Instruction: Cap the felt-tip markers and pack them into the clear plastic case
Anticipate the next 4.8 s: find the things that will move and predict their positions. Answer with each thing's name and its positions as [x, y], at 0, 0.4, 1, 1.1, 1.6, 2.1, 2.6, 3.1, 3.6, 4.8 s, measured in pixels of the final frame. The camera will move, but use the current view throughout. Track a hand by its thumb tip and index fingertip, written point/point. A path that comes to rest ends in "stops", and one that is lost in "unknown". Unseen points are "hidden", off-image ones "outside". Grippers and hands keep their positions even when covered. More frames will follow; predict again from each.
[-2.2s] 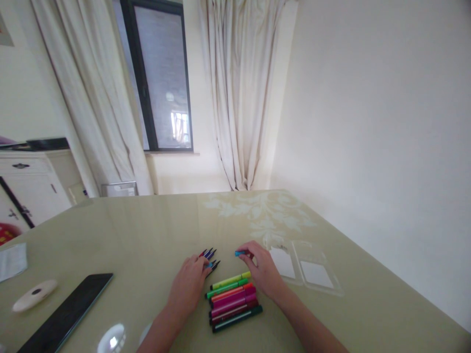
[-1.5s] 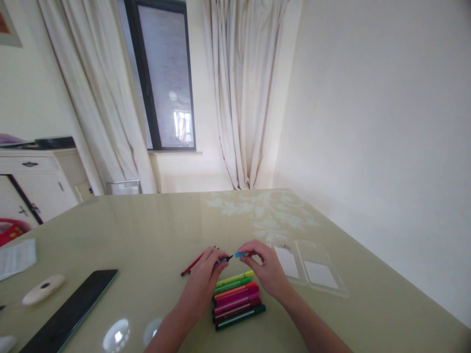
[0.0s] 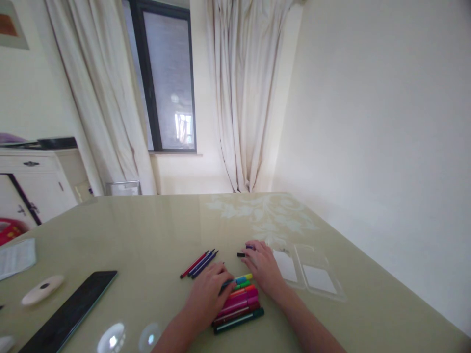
black marker: [205, 265] [212, 272] [219, 263] [221, 264] [222, 267] [230, 278] [225, 280] stops
black marker cap: [241, 255] [242, 261] [239, 255] [238, 256] [233, 264] hidden hidden hidden hidden hidden
red marker: [194, 264] [194, 264] [194, 264] [194, 264] [194, 264] [194, 264] [196, 260] [210, 250] [226, 259] [226, 275]
red marker cap: hidden hidden hidden hidden hidden [249, 254] [250, 256] [243, 251] [240, 256] hidden
left hand: [232, 278]/[234, 281] [213, 266]/[212, 272] [220, 264]/[222, 266] [222, 264]/[224, 267] [227, 265]/[230, 268] [228, 271]/[231, 274] [191, 261]/[192, 265] [203, 253]/[208, 252] [220, 260]/[226, 261] [200, 259]/[201, 262]
right hand: [245, 255]/[240, 252] [247, 259]/[242, 260] [242, 254]/[239, 254] [241, 256]/[237, 256] [238, 262]/[236, 263] [255, 253]/[252, 254] [253, 256]/[250, 257] [244, 252]/[240, 251] [242, 255]/[238, 256] [255, 255]/[249, 252]

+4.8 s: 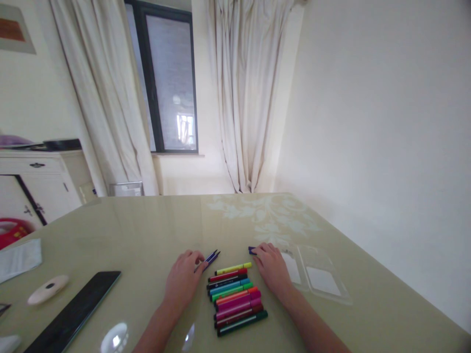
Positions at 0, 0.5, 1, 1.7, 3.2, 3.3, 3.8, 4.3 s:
dark blue marker: [206, 261] [204, 260] [202, 259] [224, 259] [230, 268] stops
purple marker: [210, 262] [210, 262] [210, 262] [210, 262] [210, 262] [210, 262] [205, 264] [227, 261]
purple marker cap: [252, 248] [252, 248] [252, 248] [252, 248] [252, 248] [252, 248] [252, 249] [244, 253]
left hand: [202, 260]/[203, 263] [201, 263]/[201, 266] [195, 262]/[197, 263] [219, 260]/[221, 259] [219, 261]/[223, 264] [213, 261]/[216, 265] [201, 265]/[203, 268] [221, 263]/[224, 265]
right hand: [257, 256]/[251, 253] [259, 258]/[252, 256] [255, 257]/[247, 253] [248, 255]/[242, 252] [247, 260]/[244, 260] [248, 262]/[245, 262] [258, 254]/[251, 250] [248, 254]/[245, 255]

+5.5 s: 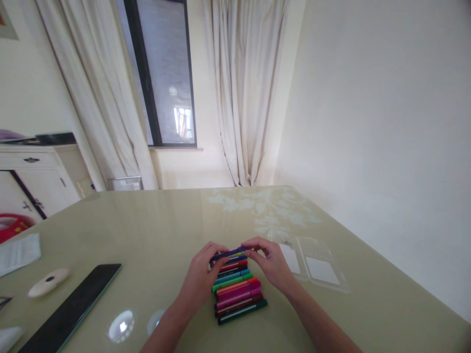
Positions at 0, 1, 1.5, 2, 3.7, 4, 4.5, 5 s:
clear plastic case: [306, 261] [306, 261] [313, 265] [308, 262] [290, 256] stops
light blue marker: [230, 277] [230, 277] [230, 277] [214, 279] [191, 255] stops
red marker: [232, 267] [232, 267] [232, 267] hidden [187, 254] stops
dark blue marker: [232, 262] [232, 262] [232, 262] [218, 264] [190, 244] stops
purple marker: [228, 254] [234, 252] [238, 256] [219, 260] hidden hidden hidden hidden
dark green marker: [243, 312] [243, 312] [243, 312] [255, 291] [193, 286] stops
brown marker: [239, 305] [239, 305] [239, 305] hidden [190, 278] [191, 278] [191, 278] [196, 274]
pink marker: [239, 298] [239, 298] [239, 298] hidden [192, 270] [193, 270] [193, 270] [199, 266]
magenta marker: [238, 292] [238, 292] [238, 292] [252, 278] [194, 265] [195, 265] [195, 265] [201, 261]
orange marker: [237, 286] [237, 286] [237, 286] hidden [193, 262] [195, 261] stops
bright green marker: [233, 281] [233, 281] [233, 281] hidden [193, 258] [194, 258] stops
yellow marker: [235, 257] [235, 257] [235, 257] [235, 251] [183, 241] [184, 242] stops
left hand: [227, 255]/[230, 255] [224, 256]/[230, 255] [242, 275]/[236, 251] [268, 290]/[249, 248] [184, 245]/[170, 243] [185, 243]/[178, 244] [187, 245]/[178, 249] [196, 253]/[182, 241]
right hand: [245, 251]/[242, 247] [248, 249]/[242, 247] [281, 235]/[278, 228] [286, 239]/[286, 237] [271, 242]/[271, 237] stops

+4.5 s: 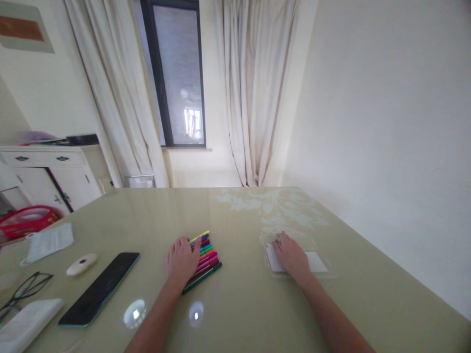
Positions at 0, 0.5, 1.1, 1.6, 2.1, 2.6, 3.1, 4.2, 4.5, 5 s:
clear plastic case: [296, 256] [296, 256] [294, 256] [288, 256] [286, 254] [276, 259] [276, 259] [280, 270] stops
dark blue marker: [202, 238] [202, 241] hidden hidden [190, 241] stops
dark green marker: [202, 278] [202, 278] [211, 266] [208, 265] [206, 264] [236, 256] [265, 244] [251, 263] stops
brown marker: [201, 271] [205, 267] hidden hidden hidden [201, 266] [201, 266] [201, 266] [201, 266] [207, 260]
magenta marker: [205, 259] [210, 255] [210, 257] [209, 251] [207, 252] [204, 255] stops
bright green marker: [204, 252] [206, 250] [209, 247] [207, 243] [203, 246] [197, 250] stops
left hand: [198, 240]/[189, 243] [205, 248]/[192, 236] [221, 267]/[207, 238] [215, 253]/[203, 232] [214, 259]/[212, 260] [241, 252]/[241, 251] [248, 282]/[253, 279] [250, 288]/[254, 282] [223, 255]/[224, 257] [211, 255]/[210, 255]
right hand: [276, 242]/[276, 237] [275, 242]/[276, 238] [275, 242]/[275, 237] [278, 239]/[275, 235] [283, 244]/[280, 240] [244, 249]/[244, 252] [271, 229]/[267, 223] [252, 251]/[249, 253] [256, 247]/[252, 245] [256, 242]/[252, 242]

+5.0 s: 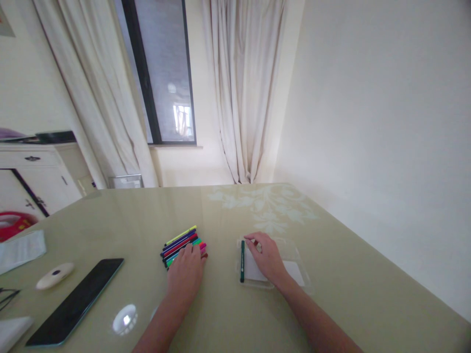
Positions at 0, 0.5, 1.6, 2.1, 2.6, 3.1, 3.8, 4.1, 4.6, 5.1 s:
brown marker: [194, 263] [223, 282] [237, 252] [250, 258] stops
pink marker: [188, 265] [188, 265] [188, 265] [188, 265] [188, 265] [188, 265] [202, 251] [203, 252] [235, 258] [240, 251]
left hand: [202, 256]/[201, 255] [228, 280]/[224, 275] [234, 256]/[234, 252] [242, 284]/[249, 268] [242, 285]/[253, 276] [241, 282]/[252, 273] [198, 254]/[199, 253] [200, 253]/[196, 255] [233, 258]/[234, 258] [234, 258]/[234, 250]
right hand: [248, 240]/[244, 240] [238, 247]/[236, 245] [247, 236]/[246, 230] [249, 244]/[248, 239] [249, 247]/[245, 242] [249, 246]/[245, 246] [253, 245]/[246, 244] [251, 244]/[246, 244] [239, 247]/[238, 248] [248, 233]/[248, 229]

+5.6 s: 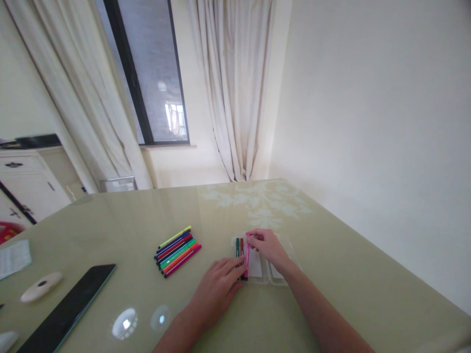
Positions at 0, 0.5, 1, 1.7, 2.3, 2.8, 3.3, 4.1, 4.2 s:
magenta marker: [183, 261] [183, 261] [183, 261] [223, 256] [255, 257] [252, 258] [252, 261] stops
orange marker: [181, 258] [181, 258] [181, 258] [181, 258] [181, 258] [181, 258] [181, 258] [202, 257] [213, 253]
left hand: [240, 282]/[251, 266] [241, 281]/[252, 274] [232, 267]/[237, 260] [226, 256]/[227, 256] [243, 283]/[253, 268] [241, 283]/[257, 276] [243, 286]/[258, 281] [203, 253]/[203, 258] [214, 252]/[214, 256]
right hand: [248, 238]/[245, 236] [247, 245]/[243, 242] [247, 243]/[246, 245] [231, 247]/[230, 247] [252, 232]/[249, 232] [249, 240]/[246, 240] [251, 243]/[250, 246] [248, 237]/[246, 240] [241, 240]/[239, 243]

